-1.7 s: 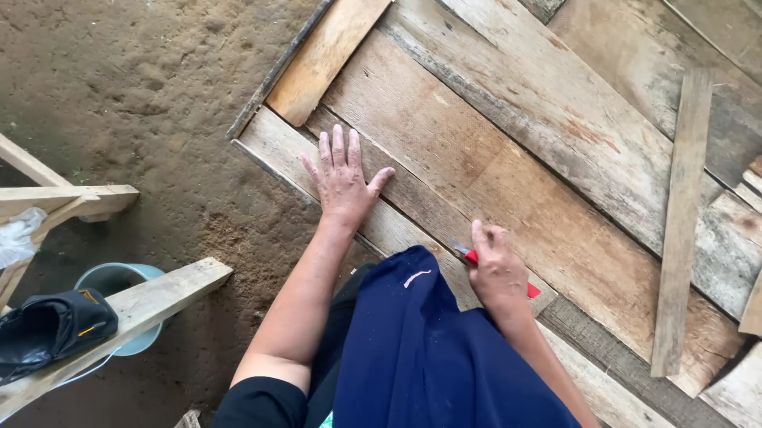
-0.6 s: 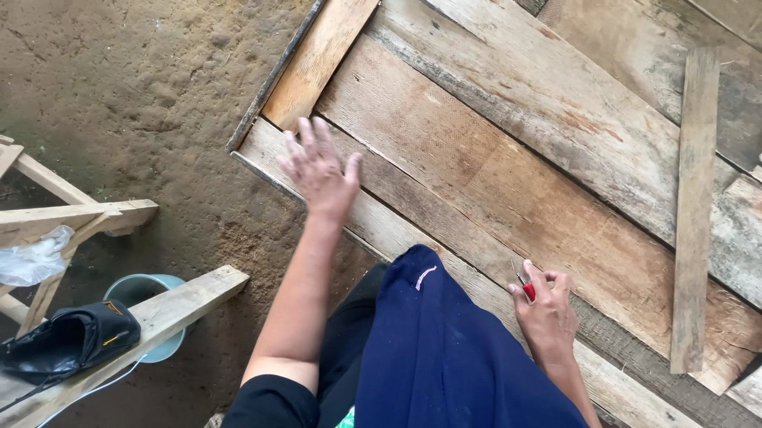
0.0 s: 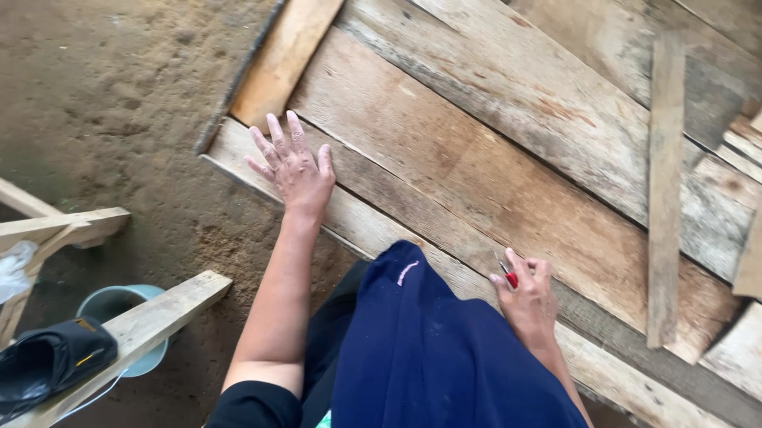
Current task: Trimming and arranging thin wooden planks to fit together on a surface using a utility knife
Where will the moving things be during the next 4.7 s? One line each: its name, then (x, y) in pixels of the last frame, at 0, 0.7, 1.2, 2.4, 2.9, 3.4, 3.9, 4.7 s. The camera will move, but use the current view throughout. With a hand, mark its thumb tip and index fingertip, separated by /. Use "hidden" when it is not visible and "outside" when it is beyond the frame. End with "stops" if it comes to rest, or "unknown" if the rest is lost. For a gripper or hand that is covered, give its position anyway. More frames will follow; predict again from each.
red utility knife: (512, 278) (538, 295) (647, 284) (630, 389) (642, 389) (668, 402) (676, 406) (619, 334)
long narrow wood strip: (664, 190) (664, 190) (673, 163) (653, 388) (643, 371) (642, 372) stops
left hand: (329, 150)/(292, 115) (463, 260)/(482, 226) (448, 244)/(466, 219) (488, 290)/(497, 275) (490, 288)/(490, 271) (484, 285)/(485, 269) (481, 282)/(482, 265) (544, 300)/(548, 264)
right hand: (494, 277)/(509, 251) (517, 290)/(531, 271) (615, 280)/(652, 271) (617, 389)/(630, 363) (632, 385)/(646, 368) (641, 392)/(663, 394) (648, 398)/(667, 396) (617, 336)/(617, 336)

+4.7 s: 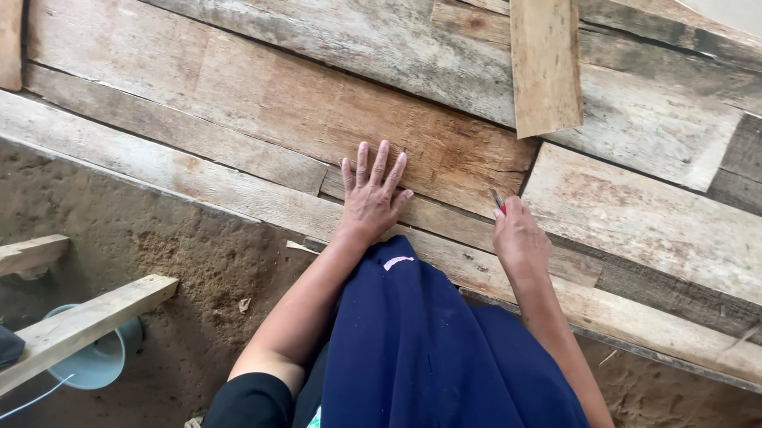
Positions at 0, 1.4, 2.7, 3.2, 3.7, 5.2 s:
red utility knife: (502, 209) (550, 230) (568, 260) (555, 249) (576, 232) (670, 154)
long narrow wood strip: (458, 226) (463, 227) (442, 208) (432, 207) (464, 140) (391, 35)
left hand: (411, 194)/(404, 157) (441, 191)/(447, 166) (528, 178)/(536, 153) (486, 192)/(497, 177) (480, 189)/(449, 171) (378, 53)/(365, 40)
right hand: (497, 211)/(505, 213) (545, 229)/(553, 219) (564, 262)/(569, 243) (554, 262)/(562, 249) (565, 237)/(569, 225) (694, 126)/(708, 127)

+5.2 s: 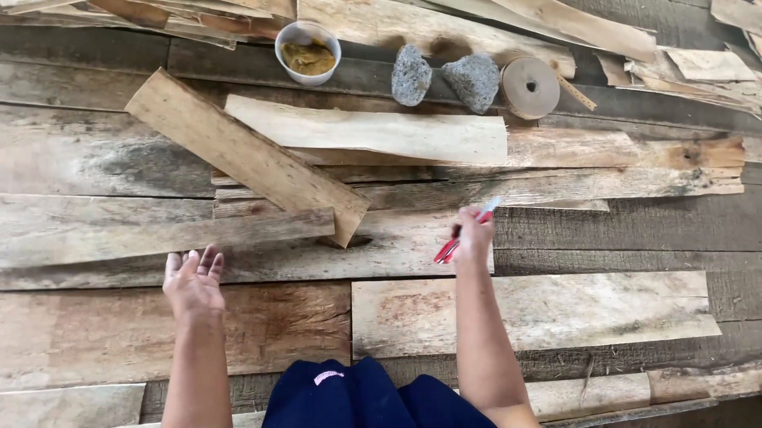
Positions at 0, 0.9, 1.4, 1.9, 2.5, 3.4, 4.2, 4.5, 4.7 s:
red utility knife: (464, 233) (484, 231) (478, 234) (351, 209) (293, 257) stops
long narrow wood strip: (202, 234) (198, 236) (202, 196) stops
left hand: (191, 256)/(176, 249) (216, 249)/(215, 254) (232, 253)/(234, 246) (223, 271)/(230, 258) (192, 242)/(203, 232) (84, 25)/(92, 13) outside outside outside
right hand: (463, 213)/(472, 210) (487, 210)/(502, 216) (477, 215)/(488, 220) (338, 218)/(342, 208) (243, 213)/(250, 189) outside outside outside outside

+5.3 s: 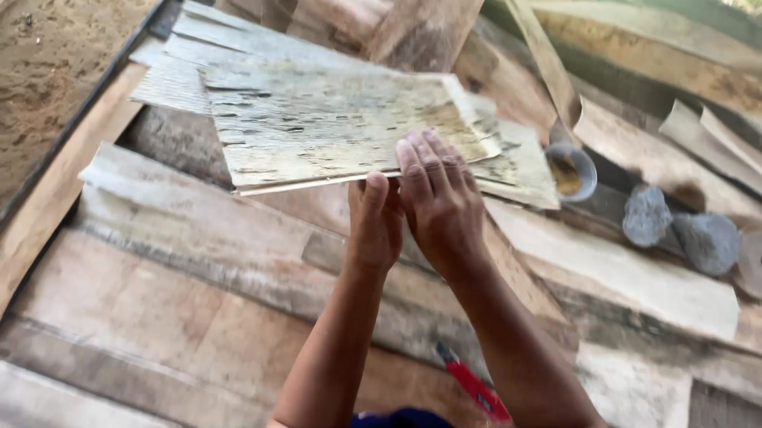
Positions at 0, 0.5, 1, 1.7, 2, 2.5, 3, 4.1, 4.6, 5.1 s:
red utility knife: (475, 386) (475, 386) (475, 386) outside outside outside outside (422, 407) (343, 366) (341, 365)
stack of short veneer sheets: (351, 128) (356, 328) (323, 389) (451, 420) (522, 407) (534, 406) (526, 419) stops
pale rectangular veneer sheet: hidden hidden hidden hidden hidden (621, 364) (609, 361) outside (380, 421) (377, 427)
left hand: (373, 178)/(386, 152) (346, 332)/(341, 308) (315, 402)/(308, 382) (437, 423)/(422, 393) (514, 425)/(495, 423) (492, 418)/(485, 424) outside/(522, 423) outside outside/(361, 408) outside/(357, 406)
right hand: (392, 173)/(396, 144) outside (540, 403)/(547, 397) outside/(590, 419) outside outside outside outside/(422, 419) (343, 388)/(351, 365) (341, 388)/(350, 367)

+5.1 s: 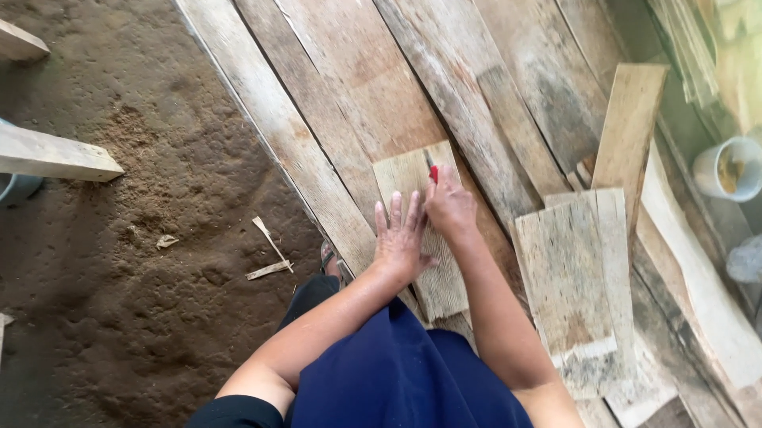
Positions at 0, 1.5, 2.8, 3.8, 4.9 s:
red utility knife: (433, 174) (490, 282) (449, 212) (447, 223) (459, 271)
pale rectangular veneer sheet: (429, 232) (449, 218) (430, 218) stops
left hand: (437, 262)/(424, 209) (445, 255)/(435, 196) (437, 255)/(427, 196) (432, 250)/(433, 189) (431, 248)/(431, 191)
right hand: (431, 185)/(440, 180) (486, 293)/(491, 287) (451, 225)/(456, 223) (444, 242)/(454, 235) (459, 286)/(466, 280)

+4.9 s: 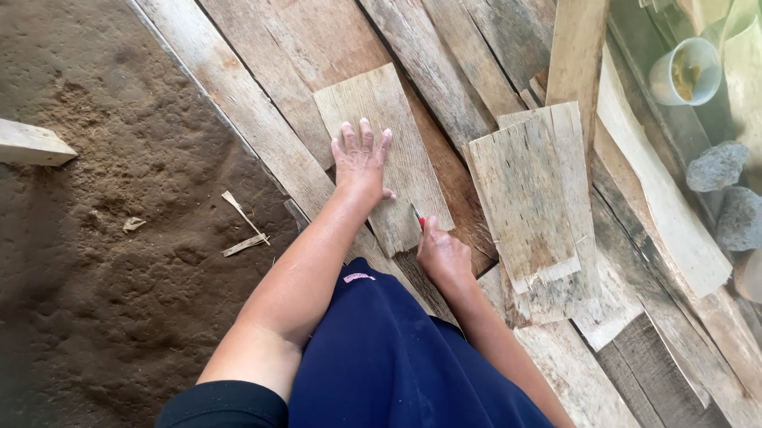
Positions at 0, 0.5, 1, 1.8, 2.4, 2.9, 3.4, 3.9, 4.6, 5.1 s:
red utility knife: (421, 221) (433, 249) (442, 216) (525, 240) (468, 307) (465, 322) (449, 296) (445, 285) (436, 295) (437, 298)
pale rectangular veneer sheet: (381, 160) (383, 156) (383, 158) (395, 133) (379, 96) stops
short narrow veneer strip: hidden hidden hidden (510, 149) (423, 235) (400, 244) (381, 228) stops
left hand: (390, 199)/(386, 135) (390, 198)/(385, 133) (392, 198)/(387, 133) (380, 115)/(371, 101) (404, 181)/(403, 163) (319, 154)/(331, 144) (306, 165)/(327, 156) (332, 176)/(326, 161) (330, 172)/(323, 156) (360, 195)/(372, 184)
right hand: (422, 236)/(430, 230) (434, 263)/(440, 257) (431, 225)/(452, 208) (494, 241)/(504, 238) (455, 299)/(473, 296) (447, 305)/(455, 297) (433, 285)/(440, 277) (426, 282)/(435, 280) (412, 299)/(431, 289) (420, 295)/(431, 290)

